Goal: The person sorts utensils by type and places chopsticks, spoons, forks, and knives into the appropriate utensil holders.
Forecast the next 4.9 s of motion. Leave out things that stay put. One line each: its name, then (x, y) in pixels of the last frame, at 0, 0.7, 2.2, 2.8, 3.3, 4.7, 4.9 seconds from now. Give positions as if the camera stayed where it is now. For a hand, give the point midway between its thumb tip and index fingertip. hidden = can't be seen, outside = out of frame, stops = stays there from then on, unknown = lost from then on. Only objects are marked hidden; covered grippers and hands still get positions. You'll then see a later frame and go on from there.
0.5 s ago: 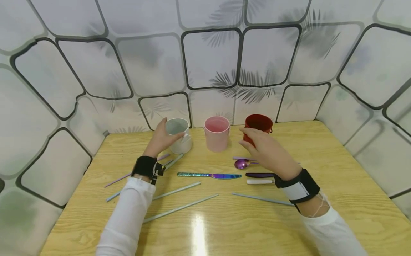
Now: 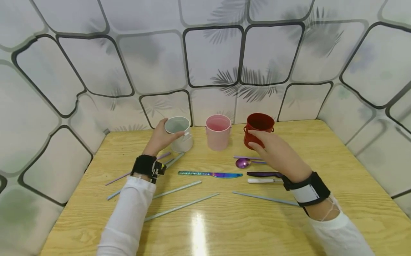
shiny purple spoon: (252, 163) (252, 163) (247, 163) (244, 155) (234, 136) (188, 103) (179, 111)
right hand: (249, 139) (252, 156) (252, 161) (251, 158) (240, 141) (187, 105) (180, 113)

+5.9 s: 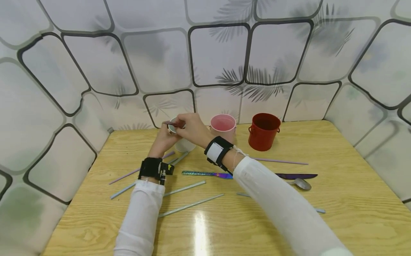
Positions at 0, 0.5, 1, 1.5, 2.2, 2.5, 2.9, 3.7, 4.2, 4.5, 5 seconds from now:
white-handled metal spoon: (293, 183) (293, 183) (293, 183) (293, 183) (293, 183) (293, 183) (293, 183) (293, 183) (261, 179) stops
right hand: (175, 128) (173, 129) (172, 131) (176, 127) (188, 133) (204, 142) (234, 155) (260, 176) (261, 183) stops

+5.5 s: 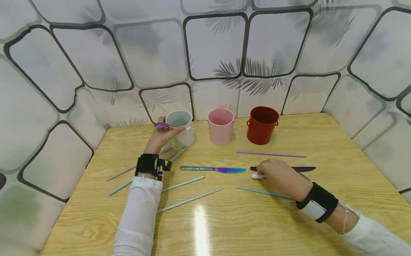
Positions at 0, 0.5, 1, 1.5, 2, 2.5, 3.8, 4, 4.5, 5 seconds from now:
white-handled metal spoon: (260, 176) (258, 171) (246, 163) (231, 156) (221, 139) (204, 124) (180, 112) (178, 113) (173, 120) (172, 123)
right hand: (260, 179) (258, 174) (248, 168) (231, 159) (210, 142) (202, 119) (176, 104) (176, 110) (173, 120) (170, 123)

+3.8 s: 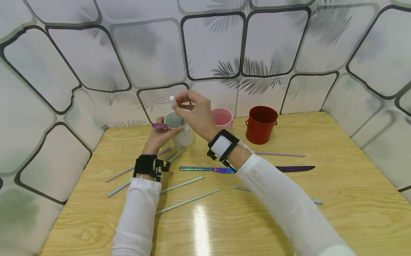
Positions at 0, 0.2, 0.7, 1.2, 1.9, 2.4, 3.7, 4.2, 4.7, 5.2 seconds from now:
white-handled metal spoon: (178, 112) (176, 114) (171, 120) (170, 124) stops
left hand: (176, 123) (176, 123) (174, 123) (174, 124) (175, 124) (179, 124) (145, 118) (185, 109) (208, 113) (212, 115)
right hand: (174, 104) (175, 110) (171, 120) (168, 123) (174, 121) (194, 124) (245, 114) (254, 111) (258, 109) (265, 107)

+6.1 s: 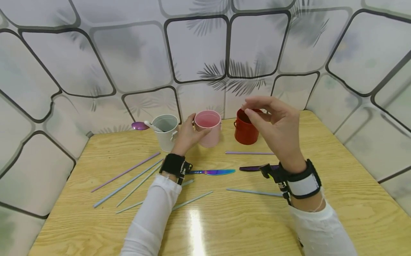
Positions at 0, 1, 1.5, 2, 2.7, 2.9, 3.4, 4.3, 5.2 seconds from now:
right hand: (247, 107) (242, 110) (204, 147) (197, 163) (203, 173) (206, 172) (204, 172) (201, 173) (200, 172)

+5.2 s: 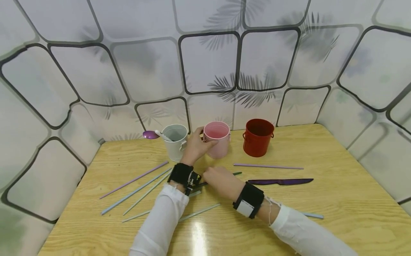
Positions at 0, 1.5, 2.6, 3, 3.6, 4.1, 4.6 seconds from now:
iridescent rainbow knife: (205, 183) (227, 178) (225, 129) (225, 118) (214, 126) (209, 130) (207, 136)
right hand: (208, 182) (232, 176) (228, 135) (225, 122) (215, 131) (211, 135) (210, 139)

